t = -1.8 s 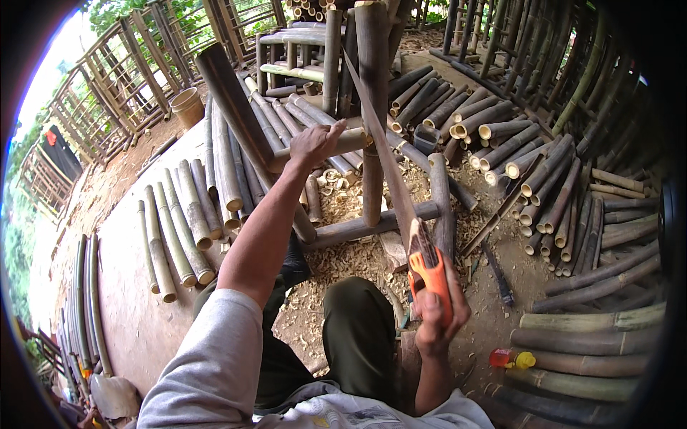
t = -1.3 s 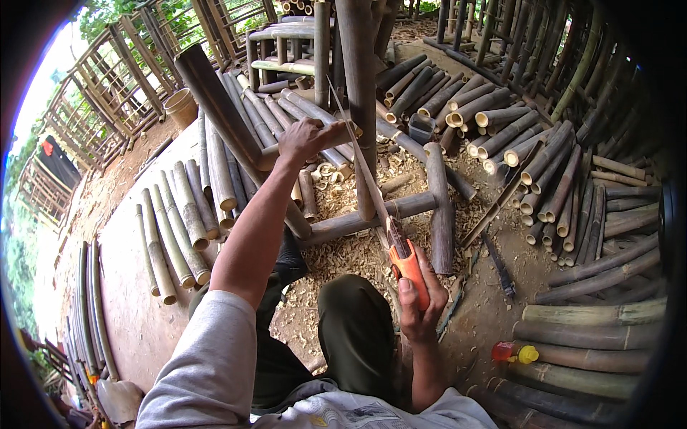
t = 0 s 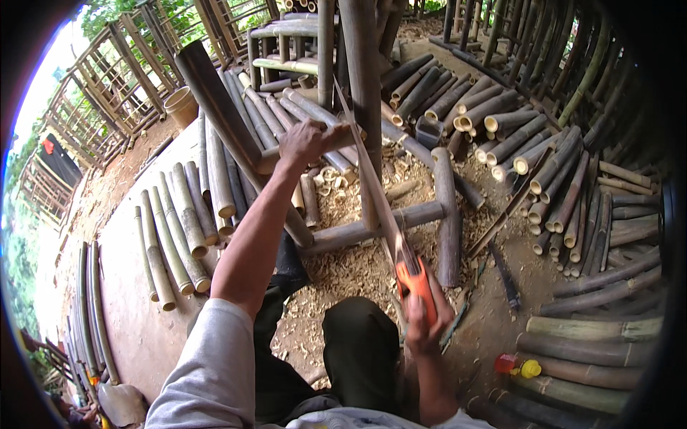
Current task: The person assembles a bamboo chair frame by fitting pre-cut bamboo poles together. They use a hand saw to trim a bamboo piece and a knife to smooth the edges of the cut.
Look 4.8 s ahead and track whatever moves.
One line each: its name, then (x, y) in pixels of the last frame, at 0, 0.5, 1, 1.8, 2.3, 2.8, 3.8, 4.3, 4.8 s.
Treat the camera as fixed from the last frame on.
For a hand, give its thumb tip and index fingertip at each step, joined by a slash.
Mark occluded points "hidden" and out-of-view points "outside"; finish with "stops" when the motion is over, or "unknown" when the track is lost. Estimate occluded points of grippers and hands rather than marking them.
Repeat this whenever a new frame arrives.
hand saw with orange handle: (386, 220) (390, 166) (353, 197) (385, 245) (386, 224) (390, 182) (393, 271) (391, 235) (402, 191)
left hand: (341, 120)/(320, 128) (350, 125)/(328, 135) (317, 152)/(315, 146) (315, 147)/(315, 141) (321, 151)/(318, 144) (326, 147)/(325, 141) (314, 151)/(312, 145) (319, 153)/(316, 149) (330, 150)/(325, 145)
right hand: (415, 284)/(417, 252) (400, 218)/(404, 190) (393, 250)/(399, 221) (407, 311)/(411, 278) (400, 276)/(403, 245) (390, 214)/(398, 192) (405, 325)/(411, 294) (403, 288)/(404, 262) (386, 233)/(389, 215)

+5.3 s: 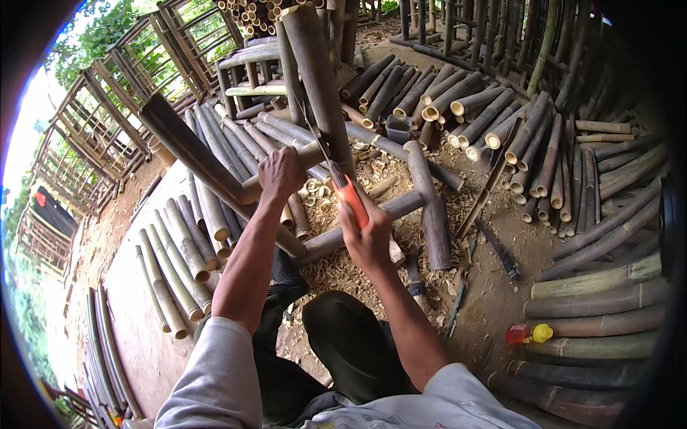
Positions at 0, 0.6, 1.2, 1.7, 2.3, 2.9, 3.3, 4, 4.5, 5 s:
hand saw with orange handle: (331, 166) (335, 222) (482, 296) (471, 288) (407, 304) stops
bamboo chair frame: (283, 172) (278, 171) (280, 165) (280, 174) (285, 179) (286, 182) (290, 179) (290, 183) stops
left hand: (295, 167)/(291, 162) (287, 166)/(283, 161) (322, 154)/(310, 145) (325, 154)/(311, 139) (326, 163)/(315, 149) (296, 133)/(292, 133) (165, 184)/(157, 176) (196, 228)/(210, 215) (303, 205)/(303, 191) (287, 254)/(293, 255)
right hand: (344, 208)/(347, 190) (353, 246)/(353, 234) (506, 349)/(493, 358) (451, 326)/(470, 308) (300, 94)/(325, 77) (303, 96)/(327, 80) (314, 94)/(336, 77) (310, 100)/(330, 82) (319, 105)/(338, 89) (318, 100)/(335, 88)

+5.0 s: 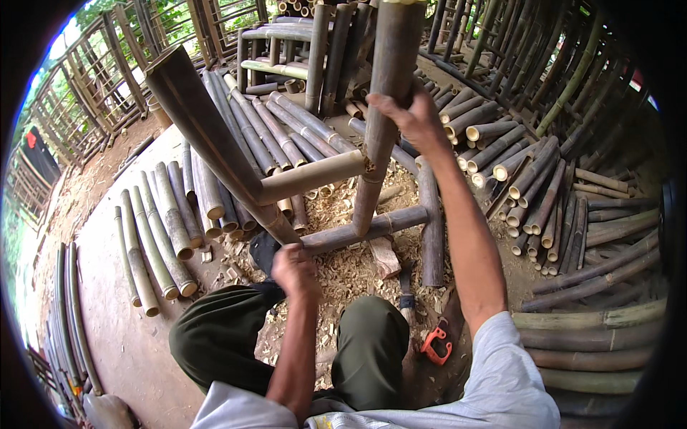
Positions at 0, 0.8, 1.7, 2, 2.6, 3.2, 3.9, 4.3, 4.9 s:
bamboo chair frame: (313, 176) (313, 180) (305, 179) (304, 177) (306, 178) (301, 181) (308, 185) (317, 182) (346, 275)
left hand: (287, 246)/(294, 248) (154, 156)/(178, 143) (203, 65)/(190, 73) (200, 69)/(190, 69) (142, 103)/(165, 92) (169, 95)/(200, 86) (184, 106)/(209, 98) (195, 117)/(218, 114) outside/(315, 402)
right hand: (375, 94)/(386, 86) (424, 73)/(383, 91) (350, 28)/(362, 29) (352, 30)/(361, 30) (403, 49)/(374, 56) (429, 48)/(396, 48) (363, 72)/(333, 76) (369, 86)/(342, 94) (507, 240)/(467, 276)

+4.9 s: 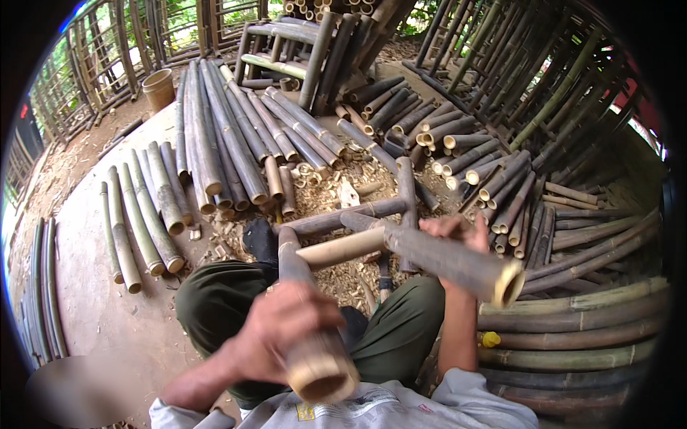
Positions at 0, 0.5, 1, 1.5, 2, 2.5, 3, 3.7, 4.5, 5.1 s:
bamboo chair frame: (341, 249) (351, 271) (324, 169) (320, 160) (316, 160) (313, 155) (319, 158) stops
thick dark bamboo pole: (409, 210) (409, 210) (409, 210) (409, 210) (409, 210) (415, 206) (491, 41) outside outside (363, 12)
left hand: (330, 365)/(339, 326) (357, 401)/(364, 374) (281, 81)/(265, 67) (137, 104)/(161, 94) (238, 51)/(243, 55) (273, 60)/(261, 59) (279, 68)/(266, 63) (286, 72)/(270, 64) outside/(236, 3) (219, 9)/(229, 10)
right hand: (481, 212)/(451, 236) (525, 286)/(494, 308) (443, 45)/(399, 46) (463, 70)/(426, 66) (413, 187)/(420, 190) (404, 248)/(426, 242) (478, 140)/(503, 122) (466, 62)/(465, 20) (463, 50)/(457, 11) outside

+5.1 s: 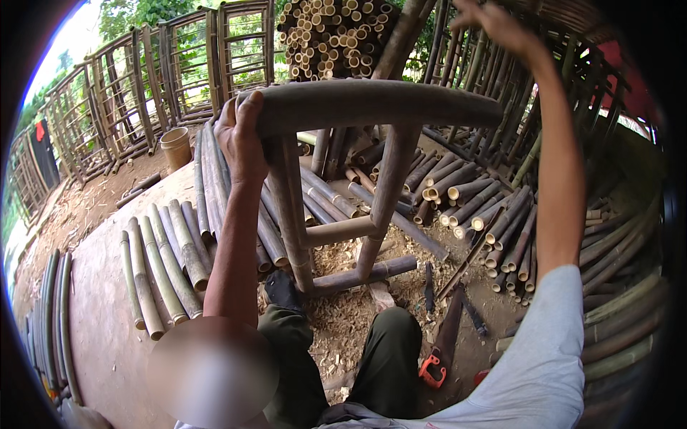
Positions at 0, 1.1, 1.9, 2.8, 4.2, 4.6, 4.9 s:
bamboo chair frame: (339, 231) (351, 231) (356, 267) hidden (375, 311) stops
thick dark bamboo pole: (370, 103) (395, 119) (455, 234) (434, 313) (408, 415) (402, 406) (408, 403)
wooden log mallet: hidden hidden hidden (410, 399) (458, 419) stops
left hand: (252, 96)/(259, 95) (312, 59)/(308, 61) (315, 150)/(298, 154) (338, 404)/(281, 333) outside/(362, 408) stops
right hand: (457, 7)/(450, 19) (403, 86)/(410, 95) (451, 152)/(457, 152) (393, 387)/(415, 376) outside/(481, 427) outside/(493, 414) outside/(479, 422)

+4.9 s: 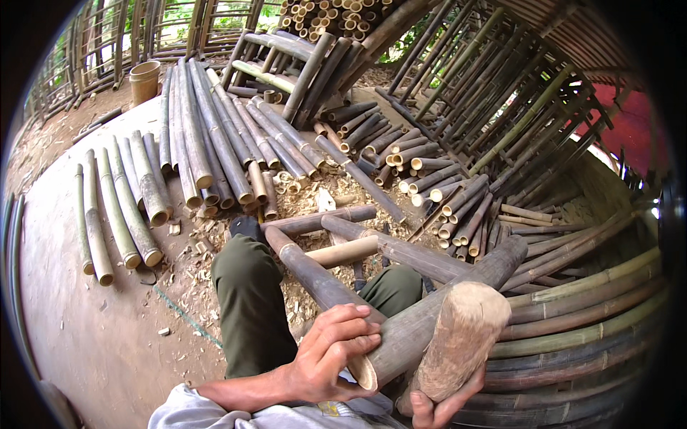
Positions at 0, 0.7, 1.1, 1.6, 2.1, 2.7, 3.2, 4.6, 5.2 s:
bamboo chair frame: (341, 253) (404, 214) (434, 197) (433, 195) (431, 192) (347, 176) (352, 166) (364, 135) (295, 180)
thick dark bamboo pole: (432, 316) (451, 166) (445, 149) (475, 209) (473, 212) (394, 91) (400, 79) (467, 127) (391, 177)
wooden log mallet: (456, 345) (478, 277) (362, 346) hidden hidden hidden hidden hidden hidden
left hand: (385, 380)/(375, 338) (356, 199)/(325, 107) (423, 171)/(438, 123) (459, 216)/(465, 188) (465, 225)/(466, 196) outside (340, 25)/(300, 38) (169, 53)/(161, 52) (150, 84)/(143, 81)
right hand: (419, 392)/(476, 353) (455, 306)/(503, 281) (358, 354)/(372, 341) (604, 212)/(577, 193) (583, 188)/(564, 180) (430, 64)/(429, 78) (447, 31)/(447, 55) (437, 87)/(422, 80) (356, 160)/(344, 171)

